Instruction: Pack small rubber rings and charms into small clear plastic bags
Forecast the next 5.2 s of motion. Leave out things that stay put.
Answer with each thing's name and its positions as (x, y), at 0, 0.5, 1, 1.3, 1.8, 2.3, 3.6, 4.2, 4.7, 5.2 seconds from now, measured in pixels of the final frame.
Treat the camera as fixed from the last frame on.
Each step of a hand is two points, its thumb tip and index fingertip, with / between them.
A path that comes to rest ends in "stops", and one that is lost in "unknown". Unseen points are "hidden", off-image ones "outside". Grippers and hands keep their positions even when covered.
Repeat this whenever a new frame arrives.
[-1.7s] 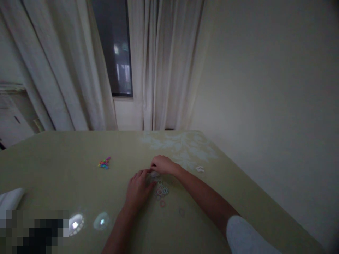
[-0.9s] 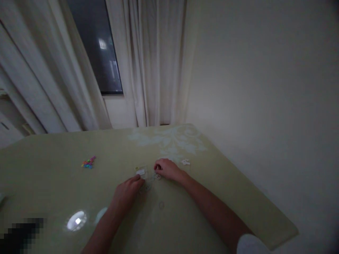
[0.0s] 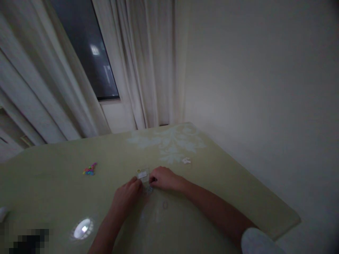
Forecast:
bunch of small pale rubber rings: hidden hidden hidden hidden (144, 174) (146, 175) (144, 175) (143, 174) (143, 175) (148, 165)
left hand: (140, 186)/(141, 189) (137, 188)/(140, 191) (142, 185)/(142, 190) (145, 181)/(144, 186) (145, 175)/(143, 182) (145, 176)/(143, 174) (144, 176)/(143, 175) (144, 176)/(142, 173) (144, 176)/(145, 170) (135, 172)/(134, 170)
right hand: (152, 185)/(150, 185) (153, 188)/(155, 187) (154, 185)/(152, 186) (154, 186)/(152, 186) (152, 174)/(152, 175) (148, 171)/(149, 172) (143, 175)/(147, 175) (144, 177)/(145, 176) (143, 178)/(144, 177) (147, 166)/(149, 166)

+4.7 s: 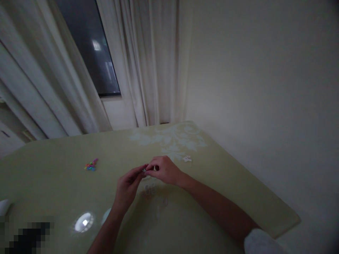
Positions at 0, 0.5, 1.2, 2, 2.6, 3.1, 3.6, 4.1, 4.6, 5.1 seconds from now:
small clear plastic bag with white label: (144, 172) (144, 172) (152, 179) (150, 176) (148, 174) stops
bunch of small pale rubber rings: (145, 171) (149, 162) hidden hidden hidden hidden hidden hidden hidden hidden
left hand: (146, 172)/(146, 167) (136, 169)/(135, 166) (149, 181)/(148, 177) (148, 179)/(146, 177) (154, 190)/(158, 193) (155, 181)/(157, 179) (153, 175)/(153, 174) (150, 174)/(152, 172) stops
right hand: (144, 175)/(146, 174) (149, 162)/(150, 163) (155, 172)/(155, 171) (159, 169)/(159, 169) (169, 178)/(166, 176) (166, 176)/(164, 175) (158, 177)/(157, 175) (154, 175)/(155, 173) (152, 176)/(154, 173) (152, 176)/(154, 173)

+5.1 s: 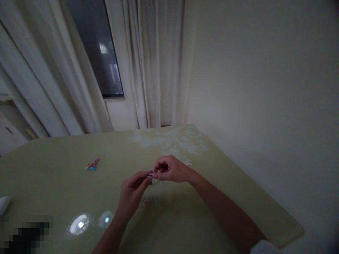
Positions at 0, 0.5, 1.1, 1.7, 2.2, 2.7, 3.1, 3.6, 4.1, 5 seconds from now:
bunch of small pastel rubber rings: (151, 175) (150, 174) (149, 175) (142, 171) (143, 172) (143, 174) (150, 178) (142, 173) (144, 173) (150, 177)
left hand: (152, 177)/(152, 173) (149, 177)/(149, 174) (150, 176)/(150, 170) (142, 171)/(142, 168) (143, 172)/(143, 170) (145, 173)/(144, 172) (150, 178)/(150, 173) (144, 173)/(143, 172) (146, 172)/(145, 169) (149, 178)/(148, 177)
right hand: (152, 178)/(154, 175) (155, 176)/(155, 174) (152, 176)/(153, 174) (154, 194)/(152, 193) (146, 206)/(148, 205) (154, 184)/(153, 182) (152, 181)/(153, 179) (153, 182)/(152, 182) (151, 192)/(151, 191) (152, 175)/(153, 174)

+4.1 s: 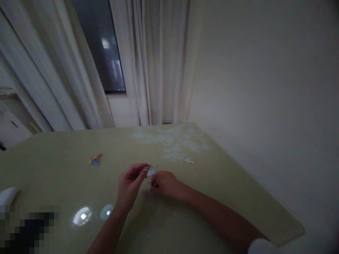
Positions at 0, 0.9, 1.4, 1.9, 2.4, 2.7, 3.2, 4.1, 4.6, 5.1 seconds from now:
bunch of small pastel rubber rings: (146, 169) (152, 174) (150, 171) (148, 171) (149, 172) (153, 178) (154, 175) (149, 170) (153, 167) hidden
left hand: (148, 169)/(147, 166) (151, 174)/(150, 174) (150, 172)/(149, 170) (150, 171)/(149, 169) (151, 172)/(150, 171) (155, 177)/(154, 177) (154, 175)/(154, 175) (151, 170)/(151, 165) (141, 166)/(141, 161) (143, 191)/(145, 191)
right hand: (153, 188)/(153, 188) (154, 172)/(155, 171) (154, 175)/(154, 174) (161, 192)/(159, 191) (163, 187)/(162, 185) (161, 176)/(159, 175) (156, 175)/(155, 175) (150, 172)/(148, 171) (152, 170)/(153, 169) (149, 177)/(149, 176)

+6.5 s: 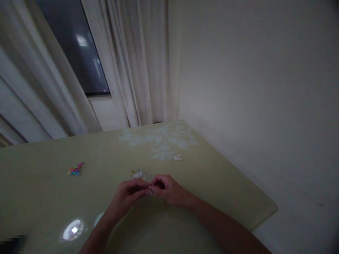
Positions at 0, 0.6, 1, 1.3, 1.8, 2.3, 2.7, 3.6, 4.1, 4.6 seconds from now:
bunch of small pink rubber rings: (150, 190) (146, 186) (132, 182) (134, 184) (136, 193) hidden hidden hidden hidden (140, 191)
left hand: (150, 192)/(150, 189) (145, 184)/(145, 186) (133, 182)/(132, 181) (134, 184)/(132, 186) (137, 195)/(134, 198) (133, 205)/(137, 203) (134, 204)/(136, 205) (134, 205)/(141, 206) (133, 210)/(140, 211) (140, 196)/(140, 197)
right hand: (151, 192)/(152, 192) (147, 190)/(148, 191) (139, 211)/(142, 207) (140, 212)/(144, 206) (159, 181)/(159, 181) (147, 202)/(148, 200) (148, 202)/(149, 199) (149, 204)/(150, 200) (149, 204)/(150, 201) (147, 193)/(148, 193)

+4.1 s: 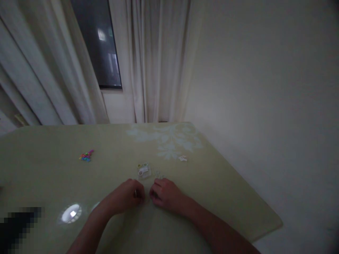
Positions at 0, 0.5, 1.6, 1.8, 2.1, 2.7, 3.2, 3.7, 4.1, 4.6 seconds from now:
bunch of small pink rubber rings: hidden (145, 185) (147, 175) (145, 171) (145, 172) (154, 176) stops
left hand: (137, 202)/(142, 204) (145, 189)/(144, 190) (147, 176)/(149, 173) (144, 171)/(145, 170) (145, 172)/(147, 170) (155, 177)/(157, 173) (159, 176)/(156, 176) stops
right hand: (151, 198)/(152, 196) (151, 187)/(152, 188) (149, 192)/(151, 187) (144, 206)/(146, 202) (147, 203)/(149, 200) (154, 183)/(155, 185) (157, 178)/(156, 182) (158, 175)/(158, 181) stops

